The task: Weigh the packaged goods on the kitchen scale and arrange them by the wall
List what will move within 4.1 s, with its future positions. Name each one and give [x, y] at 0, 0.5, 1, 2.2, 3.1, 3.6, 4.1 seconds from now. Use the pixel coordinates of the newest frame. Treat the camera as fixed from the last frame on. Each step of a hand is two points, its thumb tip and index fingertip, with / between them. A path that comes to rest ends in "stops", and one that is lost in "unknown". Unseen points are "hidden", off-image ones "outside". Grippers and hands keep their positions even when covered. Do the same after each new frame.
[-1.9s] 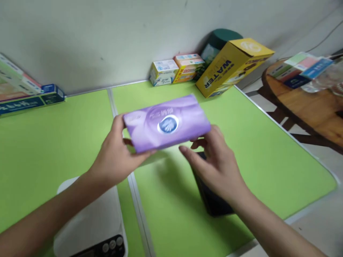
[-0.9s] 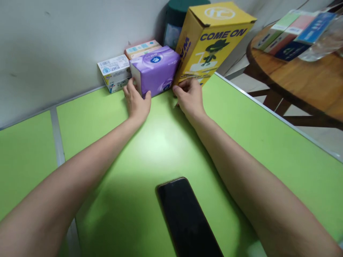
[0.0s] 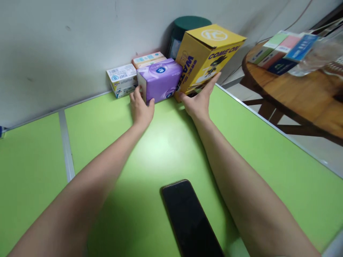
purple tissue pack: [160, 81] [156, 87] stops
large yellow water bottle box: [206, 61] [194, 68] stops
left hand: [151, 100]/[142, 86] [124, 174]/[131, 166] outside outside outside outside unknown
right hand: [177, 94]/[213, 68] [129, 177]/[126, 176] unknown

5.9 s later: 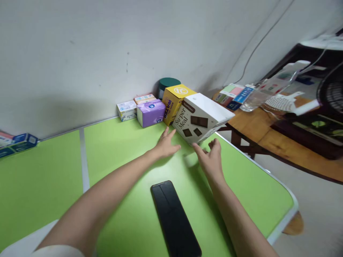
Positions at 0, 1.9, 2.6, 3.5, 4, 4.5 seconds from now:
black and green R&O toothpaste box: hidden outside outside [42, 235] [128, 107] [142, 95]
left hand: [179, 147]/[174, 130] outside outside outside/[2, 249] [109, 118]/[106, 110] [127, 100]/[124, 94]
right hand: [193, 142]/[207, 134] outside outside/[85, 212] [72, 231]/[60, 215] [140, 122]/[131, 105] [146, 100]/[143, 92]

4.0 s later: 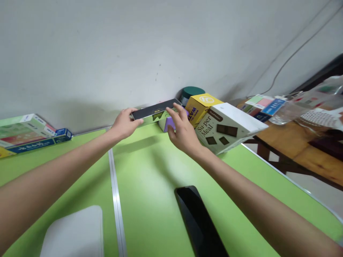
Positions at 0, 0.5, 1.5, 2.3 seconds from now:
black and green R&O toothpaste box: [155, 111] [164, 100] stops
light green toothpaste box: [23, 127] [23, 127] [23, 127] [33, 127]
left hand: [143, 120]/[139, 112] [152, 104]/[149, 99] [63, 232]/[83, 205] [5, 149]/outside
right hand: [171, 125]/[163, 109] [172, 105]/[168, 97] [47, 250]/outside [31, 137]/[33, 125]

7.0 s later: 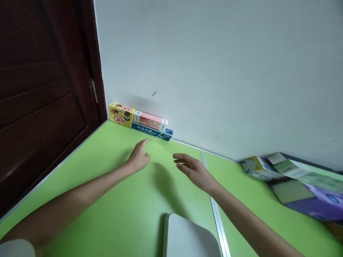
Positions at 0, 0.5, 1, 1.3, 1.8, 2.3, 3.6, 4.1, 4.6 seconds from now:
pink toothpaste box: [151, 121] [153, 123] [169, 135] [199, 224] [194, 253] outside [325, 160] stops
left hand: [146, 154]/[151, 140] [147, 126]/[151, 118] [156, 137]/[161, 129] [170, 222]/[178, 201] [150, 256]/[157, 204] [167, 255]/[168, 233] [307, 175]/[316, 154] outside outside/[197, 231]
right hand: [176, 164]/[171, 157] [165, 130]/[165, 124] [189, 144]/[193, 145] [248, 255]/[255, 256] outside outside outside unknown

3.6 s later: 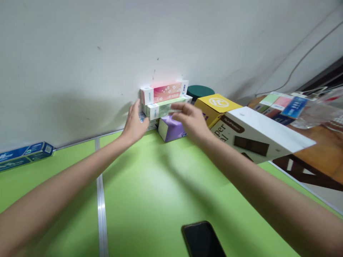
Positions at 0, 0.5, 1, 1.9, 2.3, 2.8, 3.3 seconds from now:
blue toothpaste box: [24, 155] [24, 155] [24, 155] [19, 167] outside outside outside
left hand: [145, 120]/[140, 99] outside outside [3, 182]/[10, 164] outside outside outside

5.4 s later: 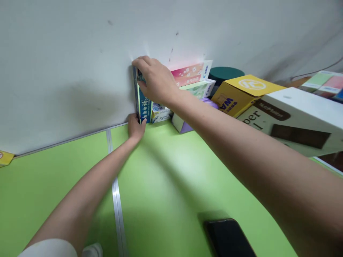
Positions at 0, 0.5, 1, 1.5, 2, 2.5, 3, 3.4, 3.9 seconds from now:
blue toothpaste box: [143, 96] [141, 96] [141, 97] [142, 98] [145, 97] [144, 106] stops
left hand: [144, 120]/[139, 116] [144, 118]/[133, 105] [133, 116]/[131, 112] [128, 129]/[128, 120] [141, 134]/[139, 117] [143, 153]/[141, 128] outside outside outside
right hand: [142, 81]/[131, 69] [152, 89]/[137, 65] [154, 79]/[140, 62] [151, 82]/[143, 68] [150, 80]/[142, 66] [153, 141]/[143, 128] outside outside/[14, 173] outside

